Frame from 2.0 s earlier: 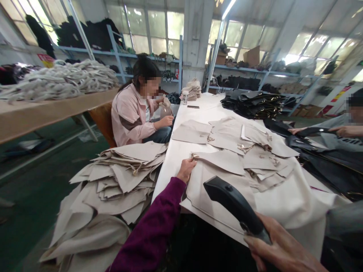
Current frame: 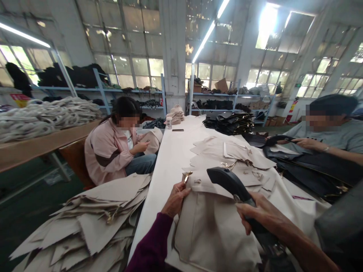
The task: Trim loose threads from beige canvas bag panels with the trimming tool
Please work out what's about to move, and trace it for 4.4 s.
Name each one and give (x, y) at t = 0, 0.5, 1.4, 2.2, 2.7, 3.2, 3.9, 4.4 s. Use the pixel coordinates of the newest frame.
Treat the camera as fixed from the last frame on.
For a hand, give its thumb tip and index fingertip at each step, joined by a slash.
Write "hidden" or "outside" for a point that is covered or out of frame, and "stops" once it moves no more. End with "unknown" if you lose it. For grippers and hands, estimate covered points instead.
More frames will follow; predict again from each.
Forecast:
black thread trimming tool: (235, 189) (285, 216) (251, 241) (242, 203) (246, 197) (237, 214) (220, 245) (202, 223)
beige canvas panel with zipper: (209, 221) (183, 158) (185, 211) (187, 212) (191, 213) (200, 216) (201, 211) (195, 205)
left hand: (193, 188)/(197, 180) (192, 188)/(205, 186) (215, 254)/(217, 255) (212, 255)/(217, 256) outside (173, 235)/(170, 236) (175, 226)/(170, 234) (173, 224)/(171, 231)
right hand: (236, 206)/(243, 214) (293, 245)/(311, 268) (260, 270)/outside (241, 215)/(247, 222) (245, 210)/(254, 223) unknown

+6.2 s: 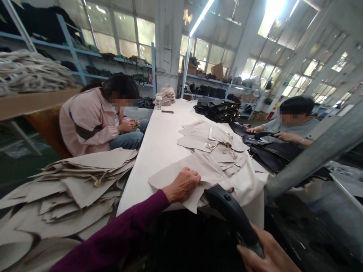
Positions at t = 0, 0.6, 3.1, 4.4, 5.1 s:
black thread trimming tool: hidden (265, 224) (184, 178) hidden hidden
beige canvas panel with zipper: (190, 178) (189, 185) hidden (165, 135) (165, 135)
beige canvas panel with zipper: (196, 137) (196, 137) (196, 137) (202, 135) (196, 164)
left hand: (196, 182)/(195, 185) (206, 195)/(201, 198) unknown

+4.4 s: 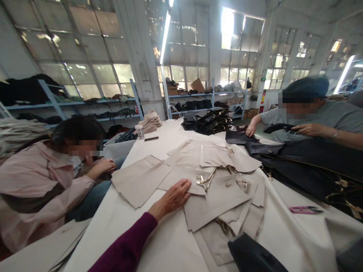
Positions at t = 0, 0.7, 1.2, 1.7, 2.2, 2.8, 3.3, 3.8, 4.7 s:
beige canvas panel with zipper: (186, 168) outside outside outside outside outside outside outside outside
left hand: (190, 195)/(194, 185) outside outside outside/(196, 261) outside/(197, 265) outside outside outside (166, 234)/(177, 221)

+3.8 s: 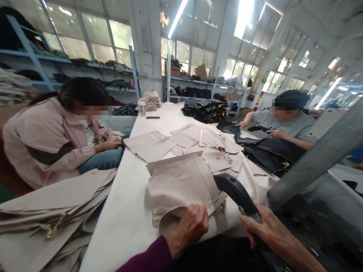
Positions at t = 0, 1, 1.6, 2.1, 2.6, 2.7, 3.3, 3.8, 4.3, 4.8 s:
black thread trimming tool: (238, 193) hidden (226, 205) (259, 197) (283, 216) (282, 222) (237, 227) (237, 186) (226, 186) (248, 193)
beige canvas panel with zipper: (183, 187) (187, 197) (195, 237) (171, 245) (165, 193) (175, 202) (172, 212) (174, 209) (177, 203) (170, 183)
left hand: (200, 217)/(204, 214) (186, 169)/(190, 165) (190, 204)/(195, 194) (174, 171)/(176, 167) (203, 200)/(211, 199) (201, 216)/(209, 209) (193, 248)/(199, 235) (197, 239)/(200, 239) (191, 206)/(184, 200) (188, 189)/(197, 179)

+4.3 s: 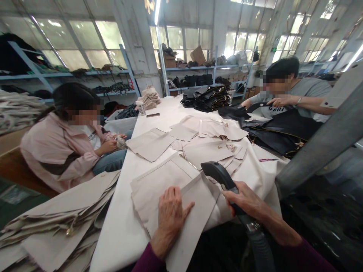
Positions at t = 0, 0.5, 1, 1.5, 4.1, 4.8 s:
black thread trimming tool: (222, 178) (244, 184) (254, 221) (229, 192) (190, 204) (281, 240)
beige canvas panel with zipper: (175, 198) (162, 180) (168, 188) (167, 187) (157, 246) (52, 268)
left hand: (189, 200)/(181, 195) (182, 184)/(190, 174) (193, 206)/(203, 197) (194, 207)/(202, 200) (154, 203)/(163, 192) outside/(44, 175)
right hand: (223, 196)/(227, 202) (248, 208)/(257, 220) (267, 258)/(275, 270) (233, 217)/(241, 227) (194, 247)/(193, 242) outside

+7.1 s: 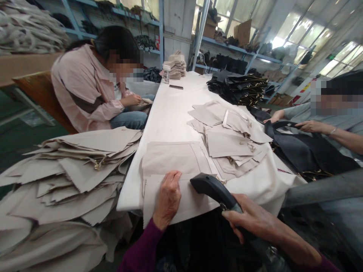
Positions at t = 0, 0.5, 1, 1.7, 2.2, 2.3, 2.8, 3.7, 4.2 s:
black thread trimming tool: (217, 191) (230, 174) (228, 197) (259, 204) (247, 212) (249, 208) (254, 184) (293, 205) (262, 216)
beige canvas panel with zipper: (177, 175) (177, 177) (177, 176) (176, 178) (178, 178) (179, 177) (184, 179) (188, 147) (189, 162)
left hand: (175, 182)/(183, 174) (178, 182)/(184, 175) (185, 175)/(192, 170) (188, 176)/(193, 171) (195, 180)/(195, 175) (194, 179)/(195, 175) (195, 179)/(196, 175) (210, 162)/(213, 160) (204, 191)/(209, 183)
right hand: (226, 216)/(232, 222) (230, 192)/(238, 201) (235, 221)/(241, 226) (265, 234)/(276, 249) (252, 241)/(257, 246) (252, 234)/(257, 240) (256, 204)/(261, 213) (291, 233)/(299, 253) (266, 247)/(269, 253)

